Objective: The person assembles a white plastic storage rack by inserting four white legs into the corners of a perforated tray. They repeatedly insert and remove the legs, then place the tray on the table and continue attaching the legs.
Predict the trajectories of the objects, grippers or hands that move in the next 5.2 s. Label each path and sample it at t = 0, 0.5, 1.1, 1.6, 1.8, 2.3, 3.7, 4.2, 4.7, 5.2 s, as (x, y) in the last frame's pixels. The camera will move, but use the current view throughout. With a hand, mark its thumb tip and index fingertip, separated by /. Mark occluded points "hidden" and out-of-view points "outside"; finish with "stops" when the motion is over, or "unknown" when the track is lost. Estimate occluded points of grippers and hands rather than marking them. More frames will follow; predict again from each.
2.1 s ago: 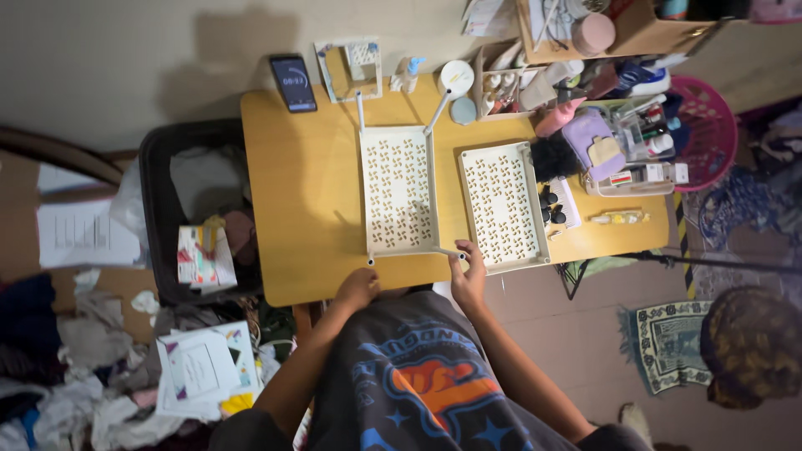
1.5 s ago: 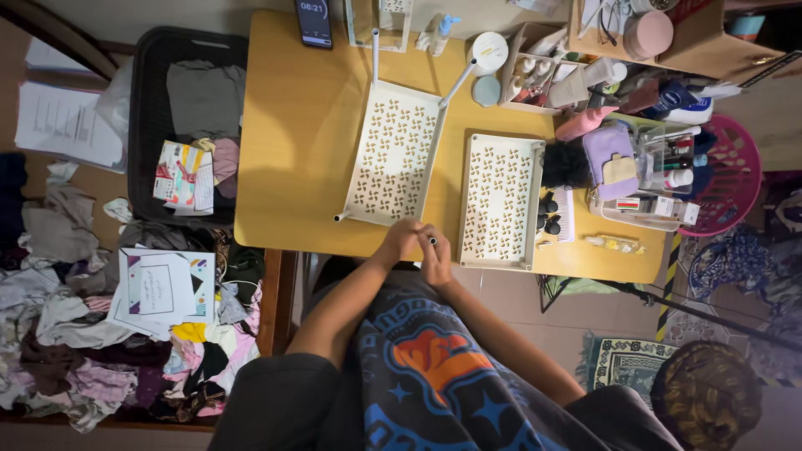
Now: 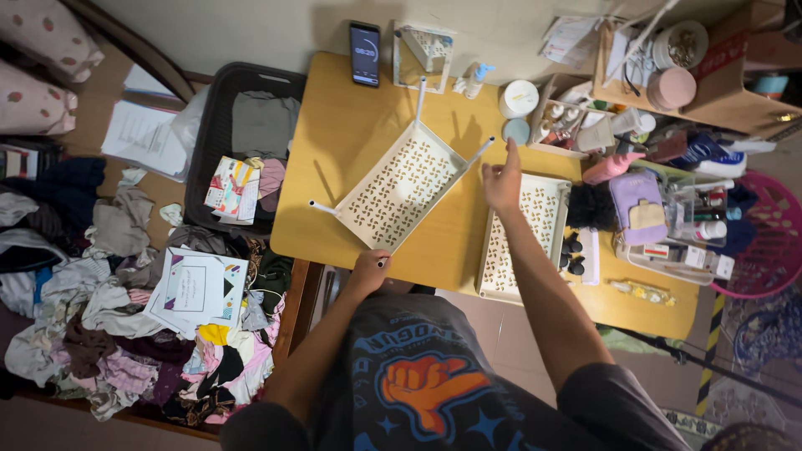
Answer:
white perforated tray with four legs: (401, 187) (395, 186) (420, 193) (423, 195) (424, 195) (424, 199) (429, 205) stops
white perforated tray: (524, 238) (524, 238) (524, 238) (524, 238) (524, 238) (524, 238) (524, 238) (537, 241) (548, 245) (563, 252)
left hand: (391, 259)/(390, 257) (363, 247)/(362, 243) (352, 202)/(351, 199) (352, 197)/(352, 193) (354, 202)/(347, 190) (448, 267)/(460, 248) (467, 266)/(469, 256) (471, 265)/(477, 254) (466, 244)/(469, 234) (454, 218)/(460, 210)
right hand: (487, 166)/(511, 140) (476, 158)/(477, 157) (490, 238)/(490, 237) (481, 254)/(484, 252) (480, 254)/(485, 252) (483, 250)/(473, 260) (546, 298)/(546, 304) (529, 298)/(530, 293) (545, 304)/(537, 300) (552, 330)/(542, 323)

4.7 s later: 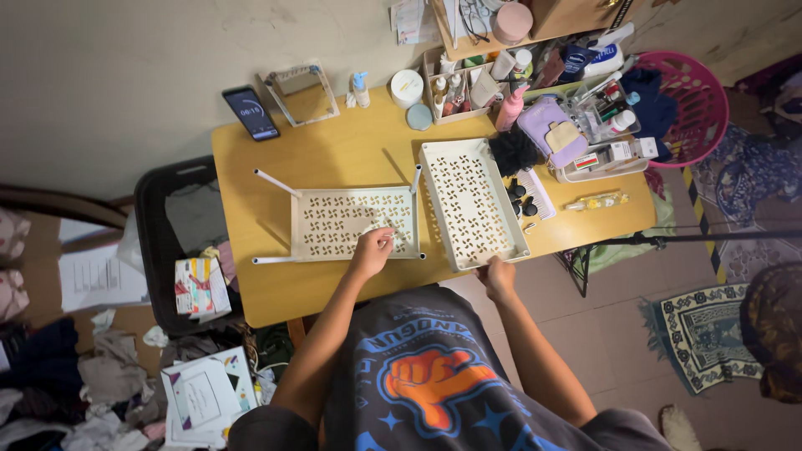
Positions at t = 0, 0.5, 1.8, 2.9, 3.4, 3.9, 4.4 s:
white perforated tray: (472, 204) (482, 204) (357, 214) (328, 225) (328, 223) (330, 222) (339, 221)
left hand: (392, 240)/(392, 230) (362, 224)/(365, 215) (200, 204)/(206, 197) (212, 174)/(220, 198) (214, 178)/(233, 178) (213, 180)/(234, 174) (224, 182)/(242, 184)
right hand: (490, 257)/(483, 257) (499, 277)/(490, 275) (430, 215)/(425, 217) (396, 214)/(388, 208) (415, 203)/(400, 203) (420, 219)/(404, 220) (424, 224)/(409, 220)

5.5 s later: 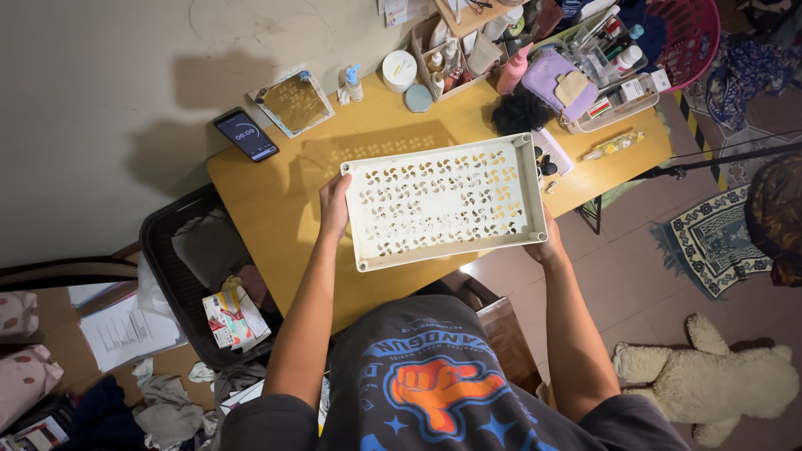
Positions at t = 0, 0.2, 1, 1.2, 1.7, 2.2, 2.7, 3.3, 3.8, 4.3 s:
white perforated tray: (444, 202) (444, 201) (449, 197) (453, 199) (454, 195) (465, 197) (462, 196) (461, 195) (483, 191) (462, 201)
left hand: (347, 177)/(358, 177) (348, 176)/(357, 175) (355, 176)/(356, 162) (336, 172)/(326, 163) (515, 216)/(511, 194) (567, 244)/(561, 229) (559, 237)/(552, 241) (554, 240)/(548, 243) (577, 242)/(564, 223) (567, 144)/(546, 134)
right hand: (538, 202)/(522, 195) (537, 205)/(520, 197) (550, 210)/(530, 204) (560, 218)/(540, 212) (559, 237)/(552, 223) (545, 240)/(541, 229) (543, 240)/(539, 228) (543, 239)/(539, 233) (565, 185)/(557, 179) (540, 147)/(528, 142)

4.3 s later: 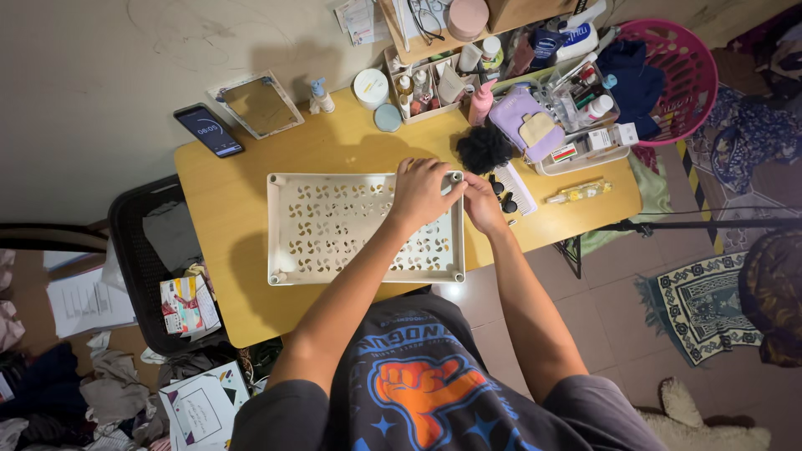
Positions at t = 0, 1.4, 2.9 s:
left hand: (463, 184)/(448, 171) (450, 189)/(447, 175) (437, 178)/(440, 181)
right hand: (460, 183)/(450, 176) (446, 193)/(446, 180) (442, 193)/(441, 182)

